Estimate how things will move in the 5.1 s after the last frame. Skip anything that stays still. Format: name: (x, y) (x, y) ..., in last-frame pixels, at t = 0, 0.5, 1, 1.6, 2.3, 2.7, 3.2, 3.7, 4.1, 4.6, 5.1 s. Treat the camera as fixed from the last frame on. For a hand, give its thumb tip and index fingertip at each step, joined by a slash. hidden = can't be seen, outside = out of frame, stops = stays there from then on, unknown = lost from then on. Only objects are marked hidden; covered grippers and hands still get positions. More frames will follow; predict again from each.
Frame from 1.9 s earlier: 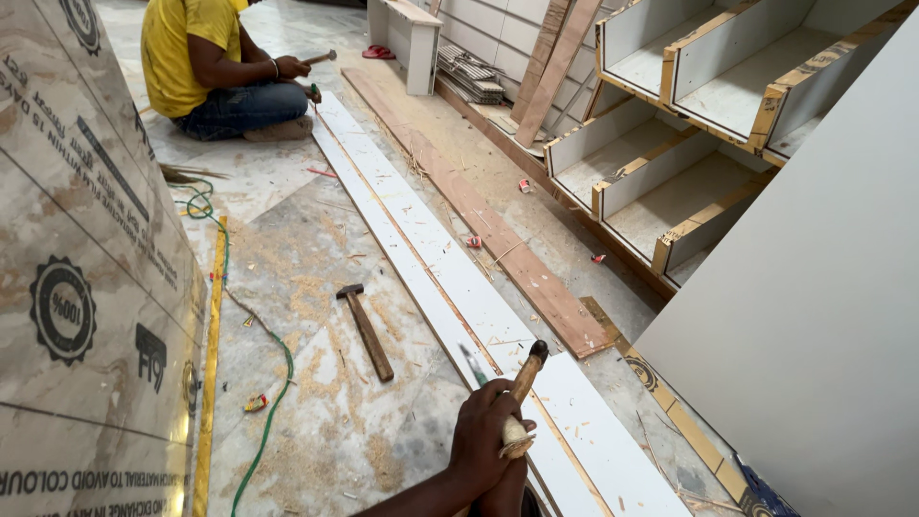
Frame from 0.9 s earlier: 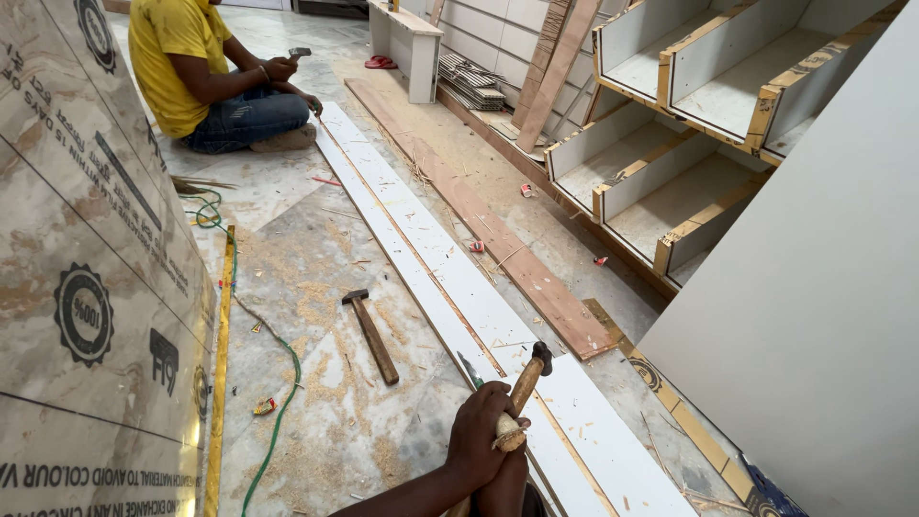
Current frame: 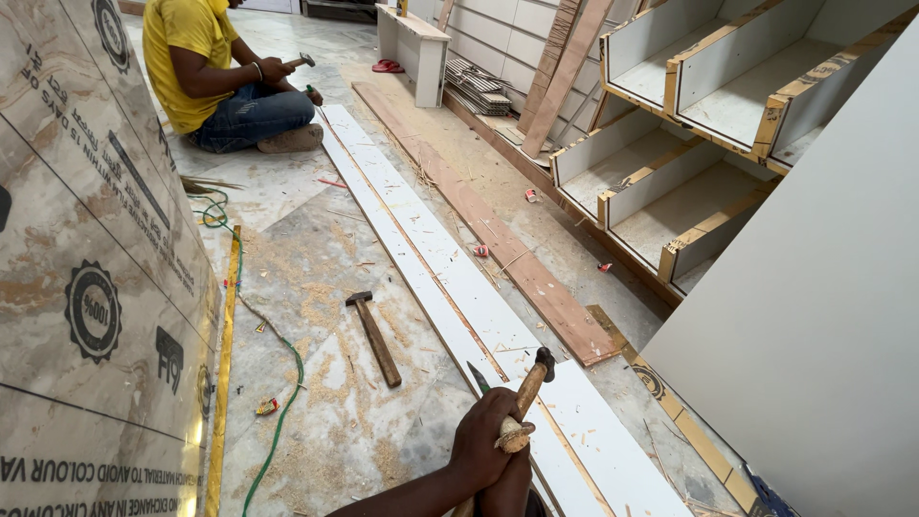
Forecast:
ball-peen hammer with wooden handle: (521, 402) (518, 400) (519, 400) outside outside outside outside outside outside outside hidden
chisel with frayed wooden handle: (497, 406) (492, 403) (492, 402) (601, 465) outside outside outside outside outside outside outside
left hand: (532, 428)/(513, 419) (528, 427)/(510, 417) (531, 425)/(509, 416) (649, 481)/(631, 477) outside outside outside outside outside stops
right hand: (503, 427)/(490, 411) (508, 428)/(489, 411) (512, 425)/(491, 408) outside outside outside outside outside outside outside outside

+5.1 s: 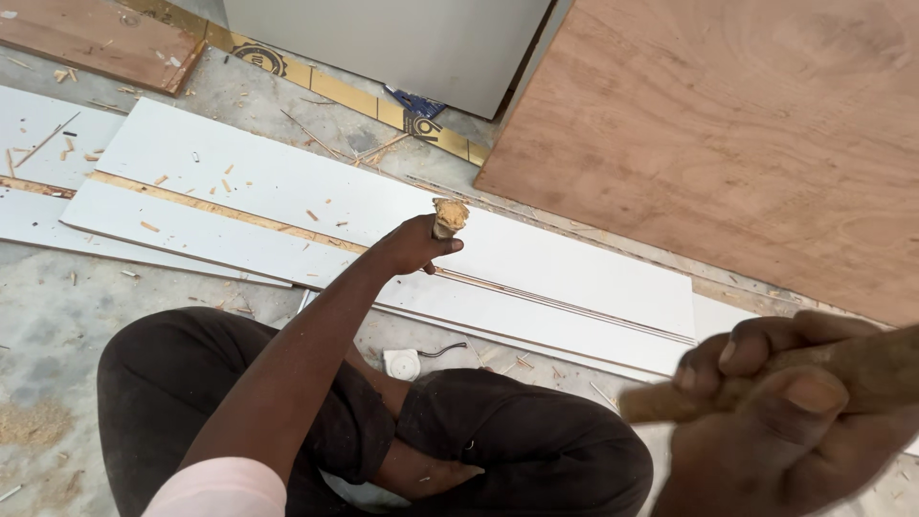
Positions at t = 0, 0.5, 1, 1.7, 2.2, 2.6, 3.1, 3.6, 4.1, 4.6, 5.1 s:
ball-peen hammer with wooden handle: (847, 373) (715, 244) (612, 291) (537, 318) (594, 312) (578, 326) (563, 328) (560, 335) (518, 362) stops
chisel with frayed wooden handle: (442, 236) (449, 235) (449, 234) (444, 239) (451, 238) (456, 240) (439, 235) (466, 249) (432, 233) (451, 228) (449, 228)
left hand: (461, 242)/(448, 237) (464, 248)/(456, 237) (462, 248)/(454, 238) (458, 254)/(448, 242) (463, 257)/(448, 248) (461, 260)/(449, 247) (455, 249)/(444, 240) (470, 269)/(456, 258) (437, 246)/(425, 239) (465, 237)/(453, 234) (462, 238)/(453, 235)
right hand: (755, 383)/(757, 322) (657, 318)/(638, 310) (582, 318)/(566, 329) (532, 329)/(521, 344) (560, 330)/(545, 338) (564, 336)/(550, 346) (551, 337)/(532, 352) (533, 346)/(520, 360) (513, 352)/(501, 370) stops

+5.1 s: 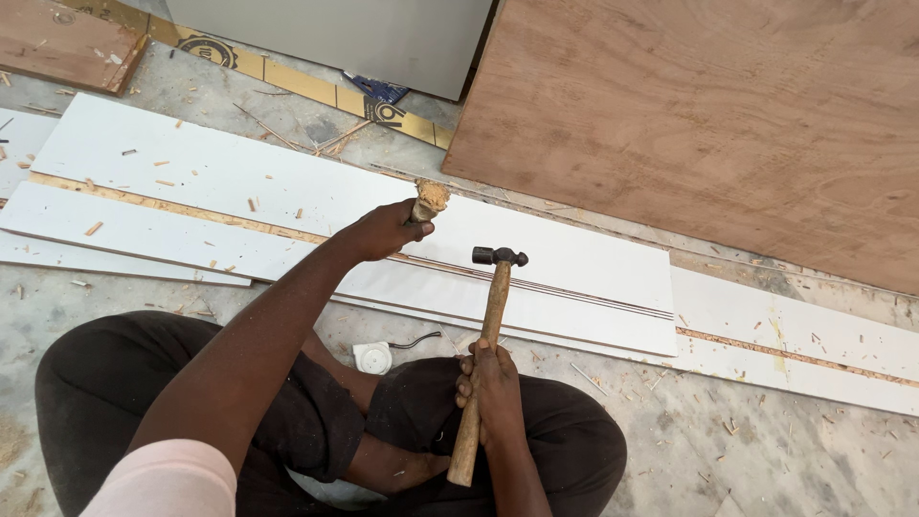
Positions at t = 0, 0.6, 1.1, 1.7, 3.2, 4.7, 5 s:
ball-peen hammer with wooden handle: (485, 349) (483, 349) (524, 289) (790, 288) (542, 324) (494, 339) (518, 336)
chisel with frayed wooden handle: (418, 217) (423, 222) (424, 227) (424, 215) (411, 216) (436, 250) (408, 234)
left hand: (430, 225)/(423, 224) (435, 231)/(427, 229) (436, 236)/(430, 227) (434, 226)/(431, 217) (421, 228)/(414, 227) (429, 259)/(427, 255) (404, 246)/(398, 240)
right hand: (482, 336)/(471, 354) (480, 335)/(469, 352) (500, 320)/(497, 325) (656, 322)/(644, 297) (528, 332)/(516, 349) (485, 339)/(485, 355) (504, 338)/(498, 354)

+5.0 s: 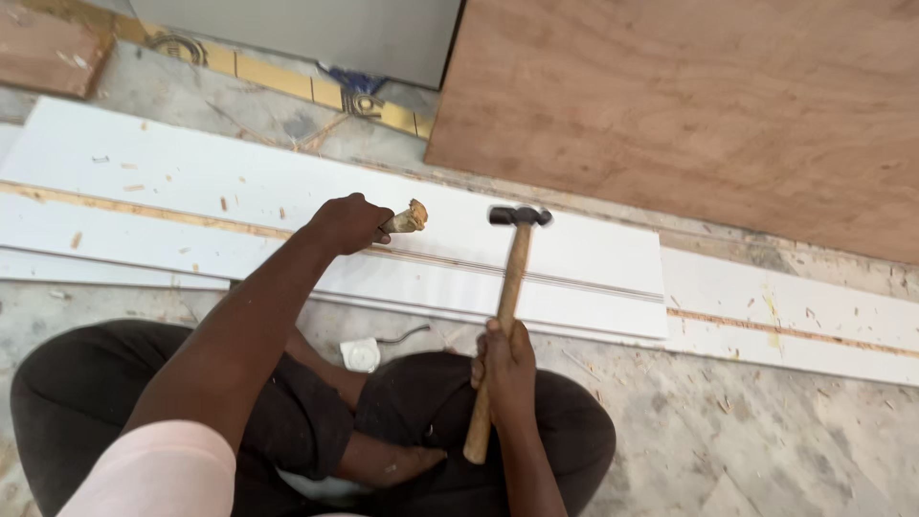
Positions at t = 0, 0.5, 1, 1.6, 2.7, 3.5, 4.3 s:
ball-peen hammer with wooden handle: (504, 322) (500, 321) (499, 319) (498, 319) (512, 289) (463, 305) (493, 323)
chisel with frayed wooden handle: (391, 225) (407, 207) (408, 209) (406, 212) (410, 221) (409, 225) (436, 232)
left hand: (388, 237)/(381, 232) (418, 218)/(411, 217) (418, 221)/(410, 222) (416, 222)/(410, 221) (418, 231)/(411, 224) (418, 238)/(409, 230) (436, 245)/(433, 238)
right hand: (490, 324)/(485, 340) (491, 317)/(484, 332) (489, 316)/(482, 333) (486, 315)/(482, 334) (495, 314)/(490, 321) (463, 314)/(472, 320) (486, 320)/(483, 335)

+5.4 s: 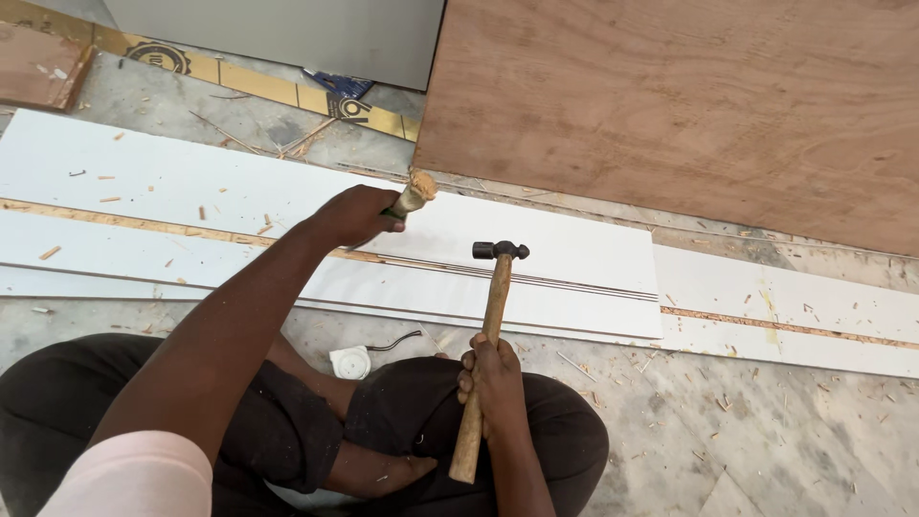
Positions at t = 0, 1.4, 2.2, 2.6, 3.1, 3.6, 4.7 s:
ball-peen hammer with wooden handle: (487, 345) (496, 330) (506, 333) (500, 338) (486, 352) (489, 352) (484, 359)
chisel with frayed wooden handle: (396, 211) (425, 232) (428, 242) (428, 256) (426, 258) (349, 190) (423, 254)
left hand: (402, 228)/(395, 219) (424, 247)/(420, 238) (422, 259)/(423, 245) (421, 274)/(422, 258) (416, 272)/(418, 259) (358, 210)/(350, 200) (415, 268)/(416, 255)
right hand: (478, 332)/(473, 348) (480, 329)/(478, 342) (490, 333)/(484, 346) (481, 344)/(476, 349) (475, 343)/(470, 356) (477, 341)/(474, 358) (472, 349)/(466, 368)

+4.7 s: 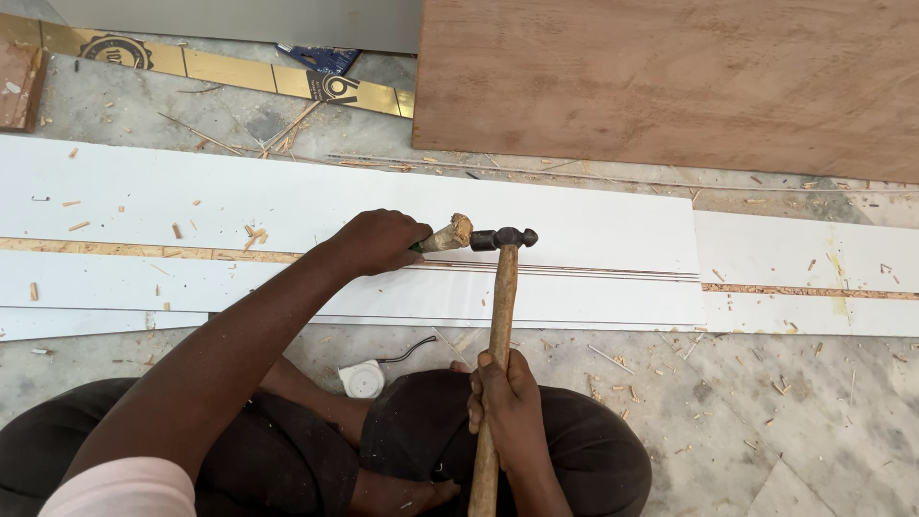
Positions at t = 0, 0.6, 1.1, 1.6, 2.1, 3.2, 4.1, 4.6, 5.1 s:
ball-peen hammer with wooden handle: (498, 359) (484, 366) (499, 351) (496, 348) (497, 342) (517, 323) (513, 300) (540, 287) (519, 319)
chisel with frayed wooden handle: (425, 244) (373, 259) (409, 228) (397, 225) (400, 227) (407, 218) (406, 214) (409, 221) (390, 220)
left hand: (417, 261)/(418, 246) (358, 253)/(367, 250) (416, 244)/(406, 228) (410, 239)/(398, 230) (411, 241)/(399, 231) (415, 235)/(409, 219) (412, 234)/(403, 221) (413, 241)/(403, 229) (402, 234)/(395, 221)
right hand: (485, 351)/(480, 370) (473, 357)/(464, 365) (485, 344)/(480, 362) (482, 339)/(479, 357) (482, 336)/(479, 350) (495, 348)/(496, 352) (495, 321)/(494, 333) (516, 322)/(511, 328) (500, 332)/(495, 347)

